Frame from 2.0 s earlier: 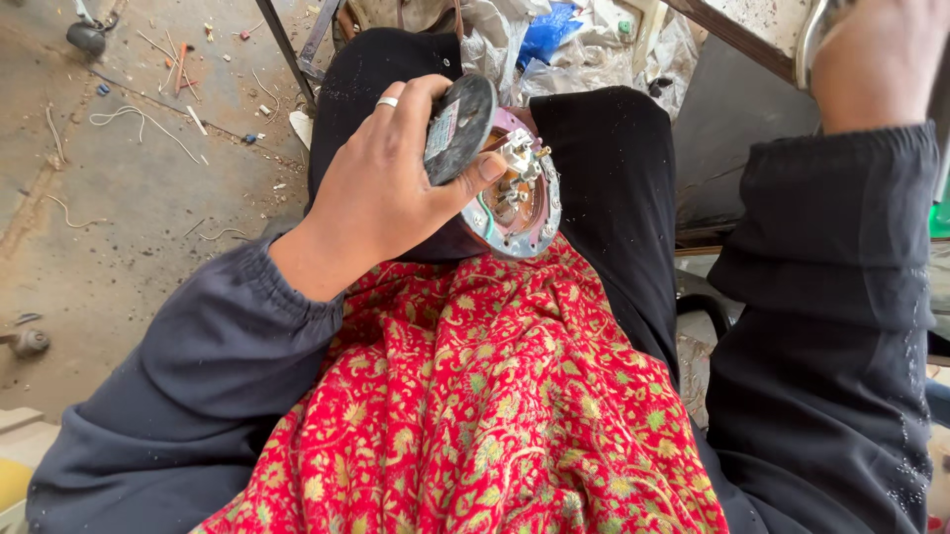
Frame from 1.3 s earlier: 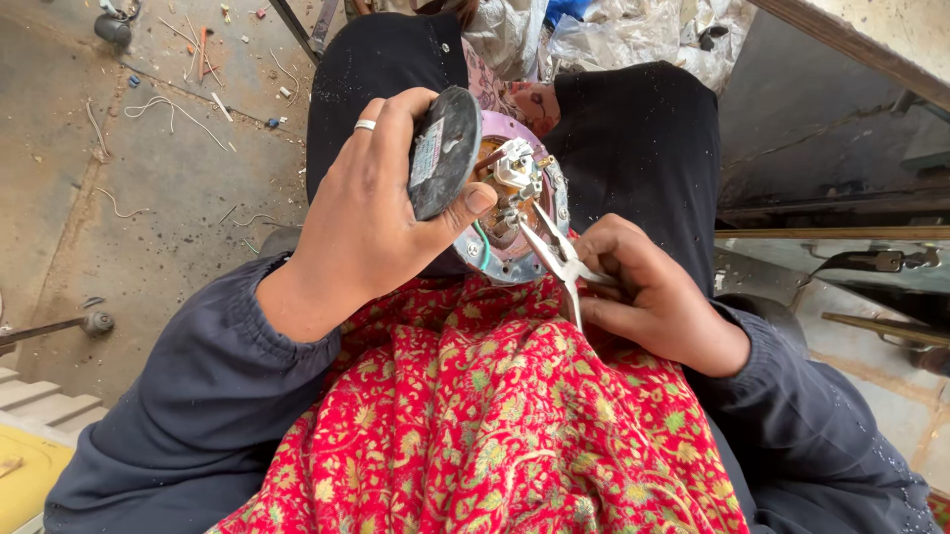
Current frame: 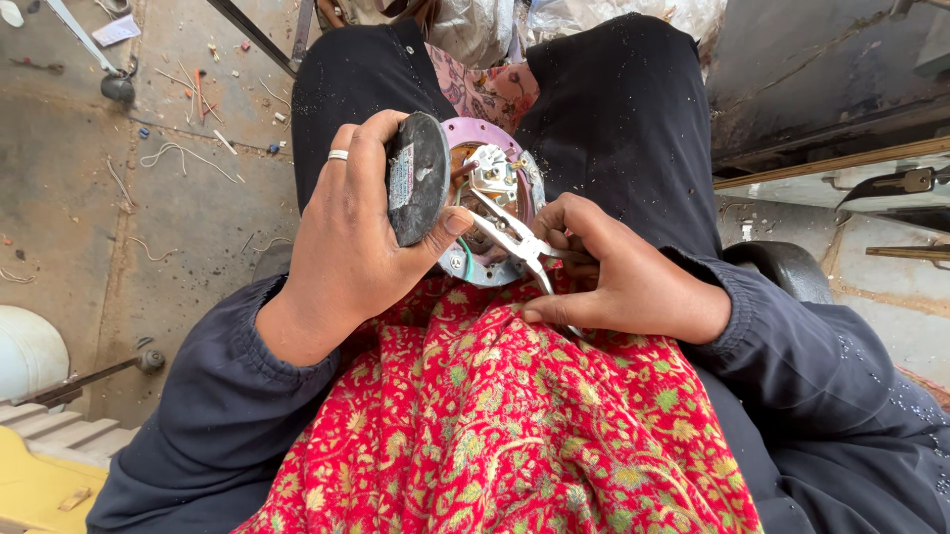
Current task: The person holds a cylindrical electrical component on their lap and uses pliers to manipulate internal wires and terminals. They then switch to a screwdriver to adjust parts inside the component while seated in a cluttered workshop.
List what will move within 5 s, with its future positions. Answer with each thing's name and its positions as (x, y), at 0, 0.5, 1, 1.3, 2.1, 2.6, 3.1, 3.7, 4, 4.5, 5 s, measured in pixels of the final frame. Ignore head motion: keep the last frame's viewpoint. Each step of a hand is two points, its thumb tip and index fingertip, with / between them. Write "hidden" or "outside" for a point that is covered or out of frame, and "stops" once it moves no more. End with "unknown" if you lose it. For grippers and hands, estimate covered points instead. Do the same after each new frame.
round electrical component with black disc and pink rim: (468, 196) (466, 200) (470, 208) (463, 199) (470, 199) (472, 205) (472, 213) (471, 207) (476, 219) (471, 206) (474, 207)
silver needle-nose pliers: (530, 248) (528, 250) (534, 227) (521, 244) (525, 246) (536, 239) (523, 253) (531, 264) (523, 254) (528, 261) (535, 251)
left hand: (476, 217)/(398, 114) (469, 218)/(396, 121) (479, 228)/(408, 124) (464, 208)/(396, 119) (471, 208)/(405, 116) (483, 221)/(421, 119) (471, 221)/(428, 135) (475, 209)/(419, 121) (480, 228)/(436, 138) (473, 206)/(418, 116) (479, 215)/(429, 122)
right hand: (531, 317)/(541, 249) (530, 301)/(549, 253) (557, 237)/(526, 200) (538, 292)/(529, 236) (539, 294)/(528, 239) (557, 269)/(525, 210) (544, 294)/(524, 240) (528, 297)/(524, 253) (551, 282)/(528, 237) (528, 300)/(519, 250) (543, 287)/(532, 229)

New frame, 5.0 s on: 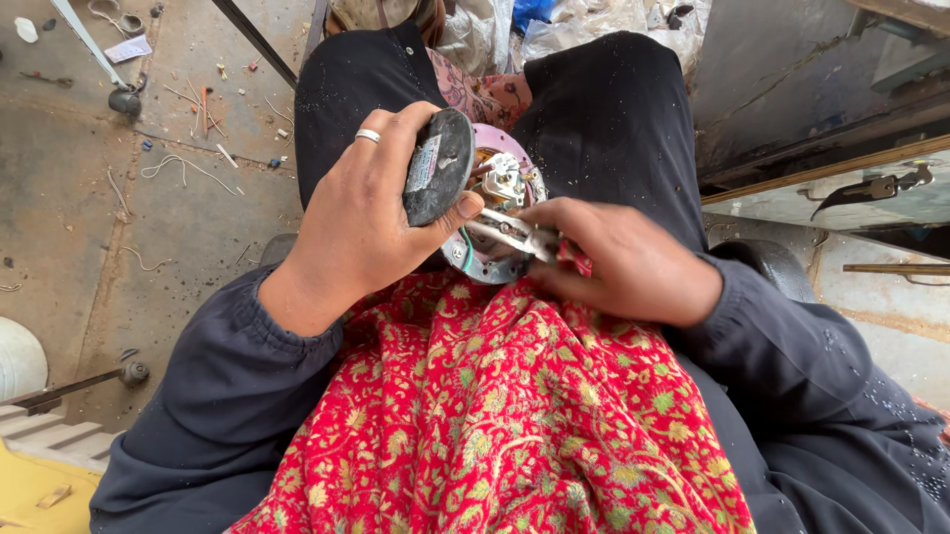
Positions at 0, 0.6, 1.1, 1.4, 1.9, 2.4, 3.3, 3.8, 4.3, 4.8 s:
round electrical component with black disc and pink rim: (475, 191) (477, 198) (475, 190) (479, 194) (479, 195) (477, 189) (489, 177) (489, 171) (503, 162) (508, 153)
silver needle-nose pliers: (531, 240) (521, 237) (526, 244) (518, 228) (525, 243) (536, 245) (559, 248) (612, 219) (675, 93) outside
left hand: (480, 199)/(434, 109) (484, 208)/(444, 117) (474, 186)/(435, 106) (486, 201)/(445, 111) (482, 197)/(444, 116) (478, 187)/(426, 109) (492, 191)/(419, 110) (484, 173)/(416, 103) (517, 173)/(445, 92) (545, 178)/(465, 81)
right hand: (539, 275)/(529, 219) (547, 262)/(526, 221) (534, 281)/(539, 246) (549, 249)/(540, 218) (536, 275)/(529, 235) (537, 280)/(545, 243) (551, 285)/(544, 233) (606, 259)/(604, 202) (729, 0)/outside (553, 197)/(555, 179)

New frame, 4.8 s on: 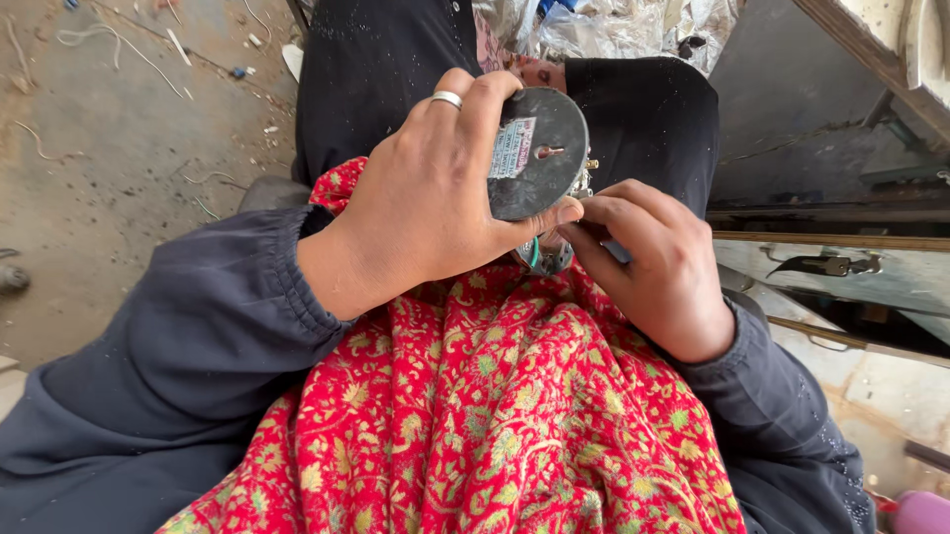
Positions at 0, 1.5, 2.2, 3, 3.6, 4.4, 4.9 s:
round electrical component with black disc and pink rim: (537, 175) (560, 177) (580, 176) (549, 166) (555, 156) (569, 167) (580, 176)
silver needle-nose pliers: (922, 37) (922, 37) (922, 37) outside (679, 257) (620, 249) (645, 255)
left hand: (571, 212)/(505, 77) (594, 232)/(532, 84) (618, 240)/(555, 85) (578, 190)/(535, 75) (594, 202)/(548, 62) (600, 213)/(567, 74) (597, 215)/(573, 78)
right hand: (570, 230)/(578, 211) (599, 238)/(604, 217) (604, 244)/(606, 222) outside (676, 294)/(669, 236) (622, 274)/(637, 231) (613, 272)/(625, 237)

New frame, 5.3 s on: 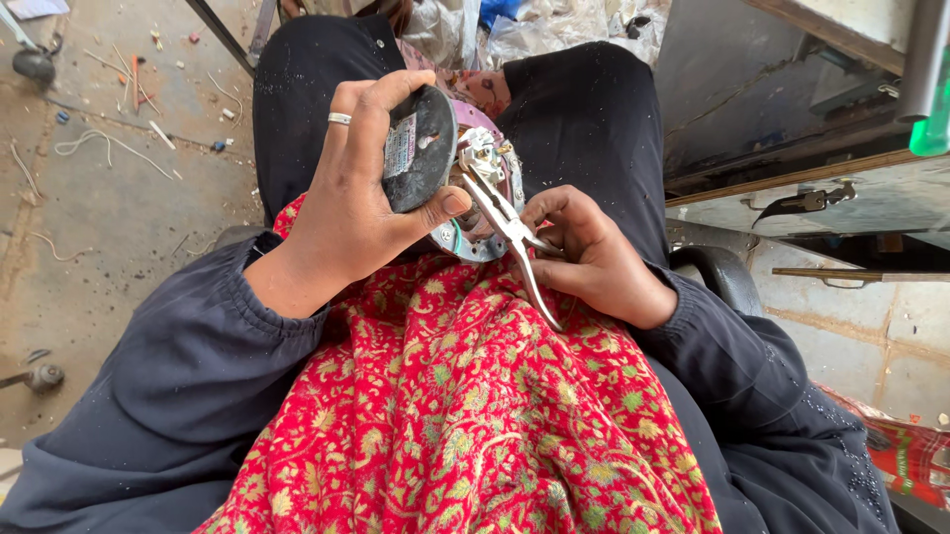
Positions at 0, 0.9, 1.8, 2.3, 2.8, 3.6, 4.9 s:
round electrical component with black disc and pink rim: (453, 172) (441, 180) (440, 199) (443, 195) (443, 214) (440, 218) (451, 235)
silver needle-nose pliers: (517, 233) (499, 239) (493, 258) (502, 266) (496, 257) (497, 266) (504, 289)
left hand: (474, 206)/(416, 88) (458, 210)/(408, 88) (453, 202)/(428, 98) (452, 192)/(421, 96) (453, 215)/(443, 112) (445, 213)/(436, 117) (440, 234)/(429, 135)
right hand: (526, 265)/(527, 225) (508, 281)/(514, 239) (506, 299)/(507, 253) (509, 299)/(505, 261) (524, 284)/(512, 239) (510, 292)/(499, 243) (522, 291)/(522, 260)

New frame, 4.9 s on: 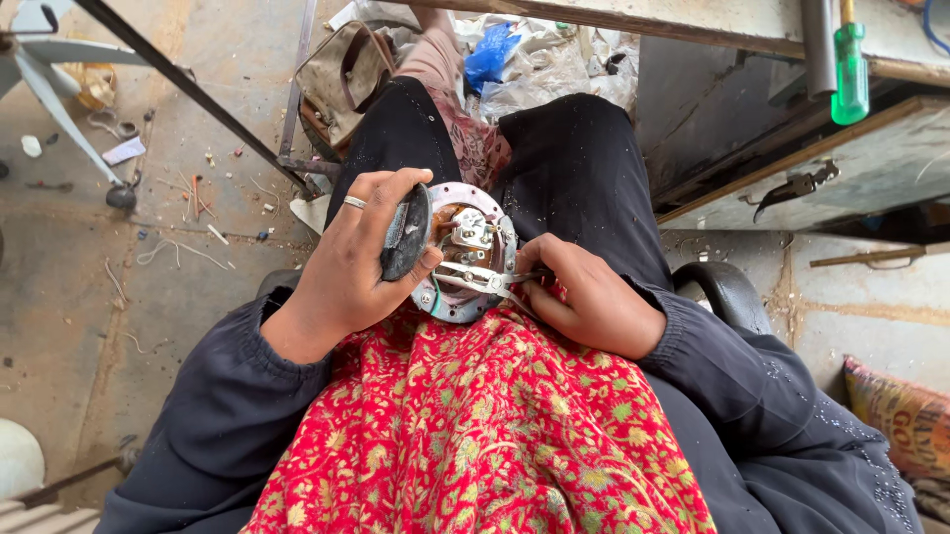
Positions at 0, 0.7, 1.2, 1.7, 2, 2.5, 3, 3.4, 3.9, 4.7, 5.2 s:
round electrical component with black disc and pink rim: (450, 248) (458, 221) (463, 222) (457, 221) (459, 217) (450, 217) (451, 210) (452, 211) (454, 213) (449, 214) (433, 222)
silver needle-nose pliers: (497, 283) (504, 258) (505, 265) (502, 267) (499, 268) (492, 274) (495, 282) (495, 283) (494, 283) (494, 284) (484, 274)
left hand: (442, 250)/(419, 172) (447, 215)/(420, 146) (448, 218)/(428, 146) (447, 217)/(434, 147) (446, 213)/(441, 139) (441, 213)/(439, 139) (443, 209)/(432, 135) (441, 213)/(429, 137) (444, 217)/(432, 141) (444, 223)/(432, 139) (432, 221)/(437, 143)
right hand: (527, 295)/(522, 267) (511, 313)/(525, 263) (518, 309)/(526, 268) (517, 309)/(521, 273) (513, 310)/(515, 274) (520, 318)/(513, 295) (507, 332)/(495, 301) (503, 329)/(503, 303) (511, 329)/(505, 299) (496, 318)/(526, 287) (492, 294)/(502, 247)

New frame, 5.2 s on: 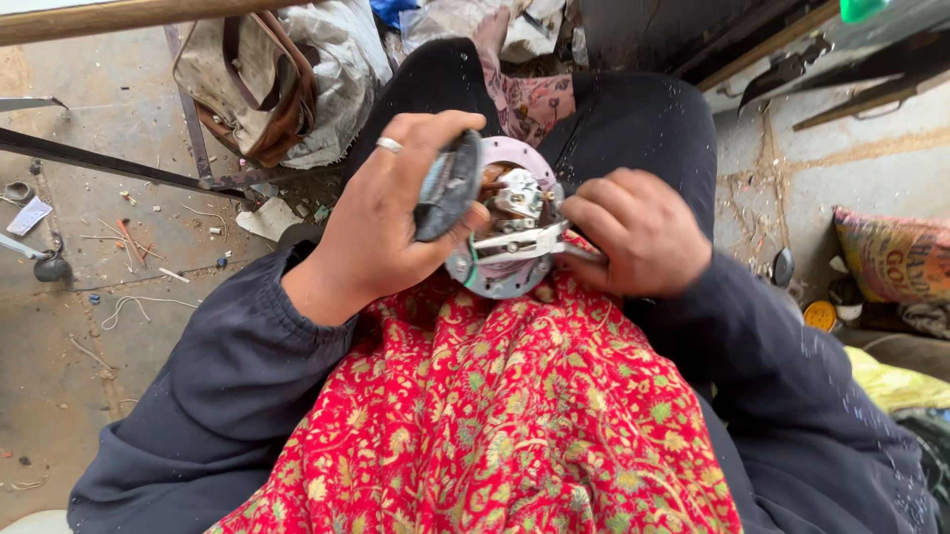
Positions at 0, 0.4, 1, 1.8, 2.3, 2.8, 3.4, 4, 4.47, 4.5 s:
round electrical component with black disc and pink rim: (490, 209) (482, 201) (488, 202) (485, 198) (486, 219) (492, 201) (491, 210) (500, 209) (505, 195) (506, 195)
silver needle-nose pliers: (546, 240) (539, 248) (543, 254) (539, 250) (539, 259) (544, 261) (542, 250) (549, 260) (555, 254) (556, 255)
left hand: (486, 207)/(470, 116) (469, 195)/(451, 120) (475, 200)/(457, 121) (471, 190)/(451, 117) (474, 213)/(473, 128) (469, 195)/(452, 122) (469, 193)/(469, 117) (483, 204)/(474, 129) (488, 195)/(463, 114) (488, 195)/(463, 118)
right hand: (559, 257)/(561, 207) (566, 285)/(562, 231) (552, 306)/(572, 236) (559, 294)/(554, 238) (570, 271)/(551, 229) (569, 306)/(561, 254) (561, 267)/(547, 223) (569, 292)/(563, 246) (571, 307)/(572, 252) (571, 308)/(574, 255)

